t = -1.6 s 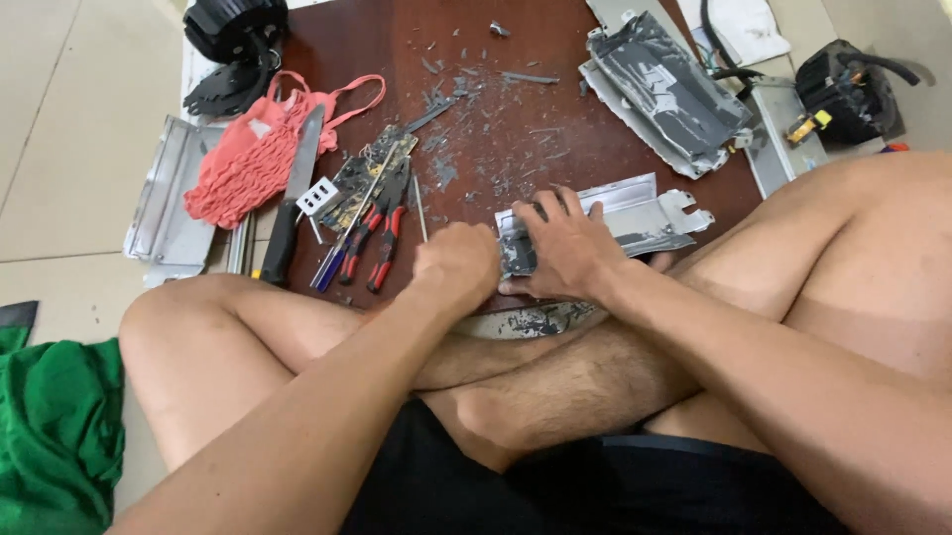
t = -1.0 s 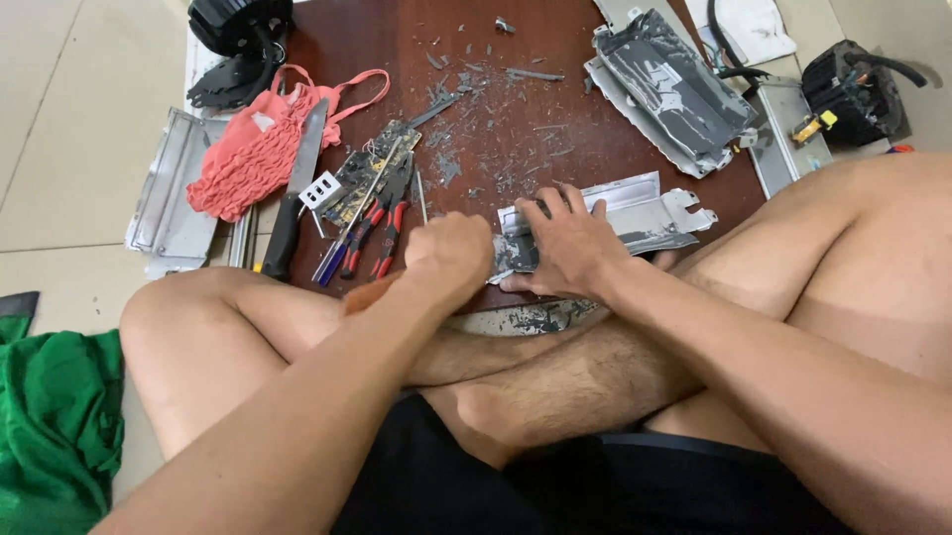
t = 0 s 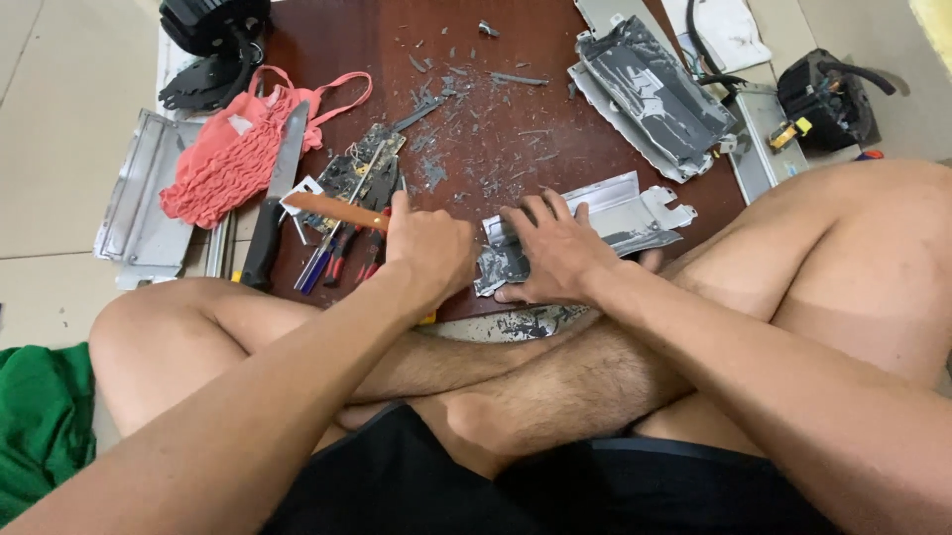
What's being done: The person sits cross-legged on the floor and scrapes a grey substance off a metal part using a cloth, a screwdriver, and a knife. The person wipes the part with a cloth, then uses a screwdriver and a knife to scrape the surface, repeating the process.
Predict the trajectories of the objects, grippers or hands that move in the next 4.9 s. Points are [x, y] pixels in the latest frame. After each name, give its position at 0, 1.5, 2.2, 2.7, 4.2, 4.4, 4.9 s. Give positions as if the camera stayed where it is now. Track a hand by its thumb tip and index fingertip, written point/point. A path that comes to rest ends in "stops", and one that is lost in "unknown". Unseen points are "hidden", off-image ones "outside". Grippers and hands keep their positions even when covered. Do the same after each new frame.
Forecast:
small knife with wooden handle: [381, 221] [382, 202] [386, 211] [385, 210] [398, 213] [389, 207] [390, 213]
left hand: [463, 245]/[446, 254] [449, 232]/[442, 237] [451, 234]/[439, 241] [465, 249]/[447, 248] [469, 236]/[465, 240] [462, 233]/[454, 235] [462, 240]/[452, 243]

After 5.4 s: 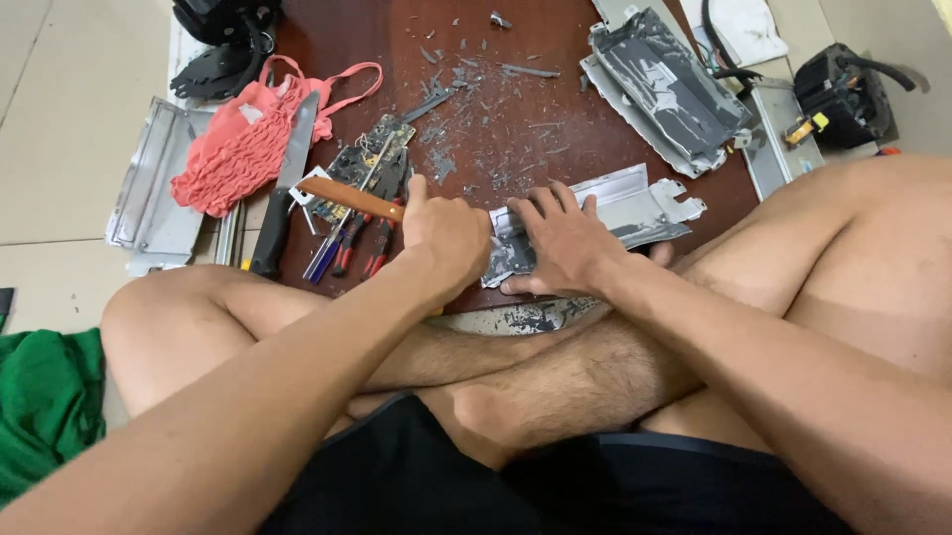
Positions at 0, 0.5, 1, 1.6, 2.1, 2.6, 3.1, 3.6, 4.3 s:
small knife with wooden handle: [394, 211] [386, 209] [385, 206] [391, 244] [385, 273] [394, 295] hidden hidden hidden
left hand: [471, 235]/[459, 238] [474, 233]/[452, 235] [477, 236]/[454, 236] [467, 245]/[458, 256] [448, 251]/[448, 259] [456, 257]/[457, 267] [457, 254]/[460, 264] [466, 267]/[467, 270] [464, 262]/[468, 270]
right hand: [498, 286]/[513, 206] [497, 291]/[513, 204] [495, 289]/[512, 206] [505, 289]/[509, 205] [504, 285]/[510, 204] [514, 278]/[510, 204] [524, 274]/[507, 199] [523, 271]/[506, 206] [533, 271]/[508, 203]

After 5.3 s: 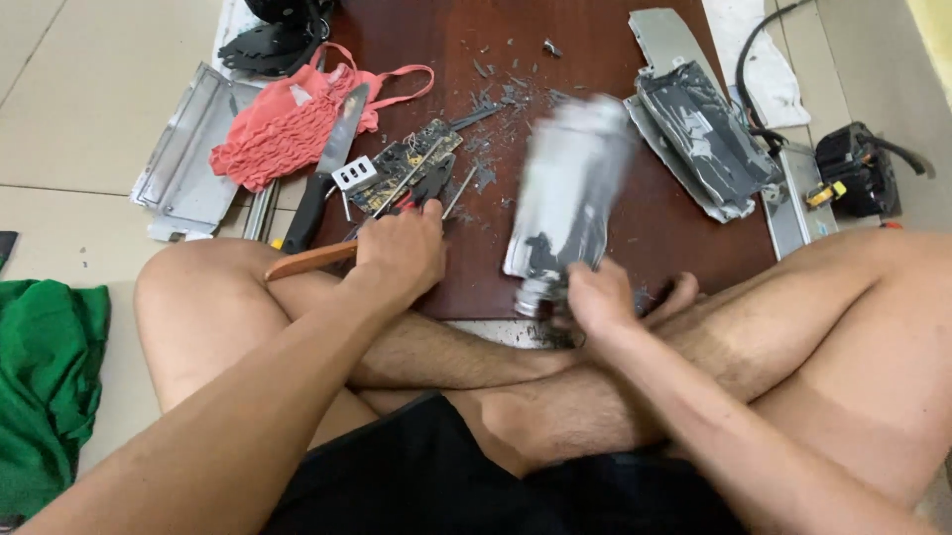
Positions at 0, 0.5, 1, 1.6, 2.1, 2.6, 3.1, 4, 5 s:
small knife with wooden handle: [354, 250] [431, 273] [431, 278] [435, 278] [435, 280] [432, 282] [432, 287] [429, 281] [425, 288]
metal plate with partly scraped grey coating: [570, 196] [546, 170] [525, 173] [525, 177] stops
left hand: [429, 240]/[423, 225] [508, 273]/[509, 275] [517, 278]/[506, 283] [520, 281]/[510, 284] [515, 283]/[507, 291] [516, 278]/[502, 288] [522, 283]/[506, 287] [510, 274]/[502, 283] [517, 273]/[500, 281]
right hand: [554, 266]/[560, 270] [577, 221]/[593, 206] [565, 226]/[585, 206] stops

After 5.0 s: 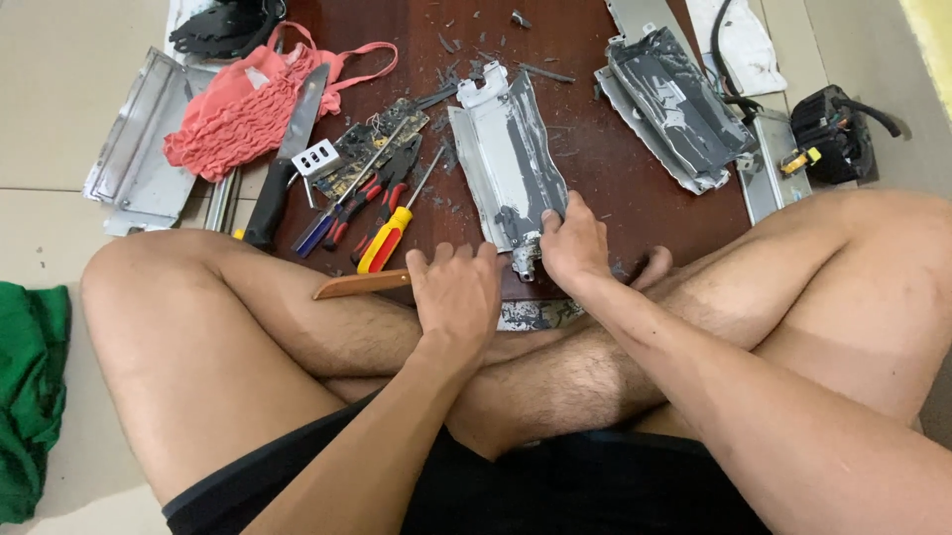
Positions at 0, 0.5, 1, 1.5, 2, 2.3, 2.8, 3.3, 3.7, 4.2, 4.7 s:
small knife with wooden handle: [408, 276] [406, 273] [409, 278] [409, 276] [418, 281] [409, 277] [430, 244] [424, 239] [433, 220] [452, 202] [420, 227]
left hand: [501, 260]/[484, 268] [500, 259]/[482, 266] [505, 263]/[486, 273] [501, 257]/[483, 266] [512, 261]/[497, 270] [504, 259]/[487, 267] [509, 265]/[504, 268] [502, 256]/[493, 262] [491, 250]/[496, 254] [504, 251]/[509, 258] [506, 261]/[494, 258]

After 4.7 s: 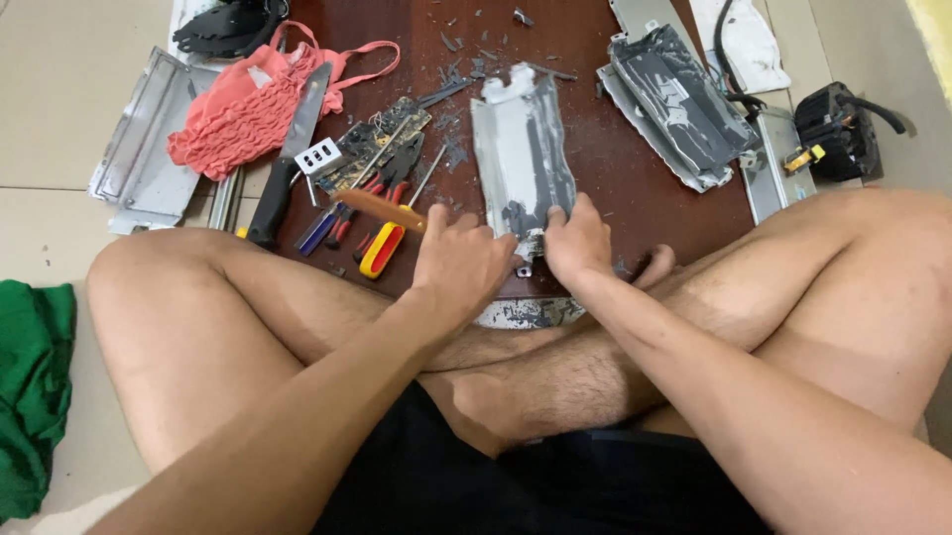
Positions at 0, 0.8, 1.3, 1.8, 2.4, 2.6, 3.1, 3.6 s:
small knife with wooden handle: [422, 223] [338, 246] [353, 250] [368, 244] [374, 250] stops
metal plate with partly scraped grey coating: [522, 163] [563, 205] [596, 200] [597, 218] stops
left hand: [508, 257]/[496, 254] [446, 227]/[425, 234] [454, 237]/[439, 246] [467, 241]/[453, 245] [469, 250]/[458, 261] stops
right hand: [554, 210]/[565, 203] [551, 240]/[556, 254] [522, 242]/[538, 257] [508, 258]/[536, 182] [502, 264]/[532, 187] stops

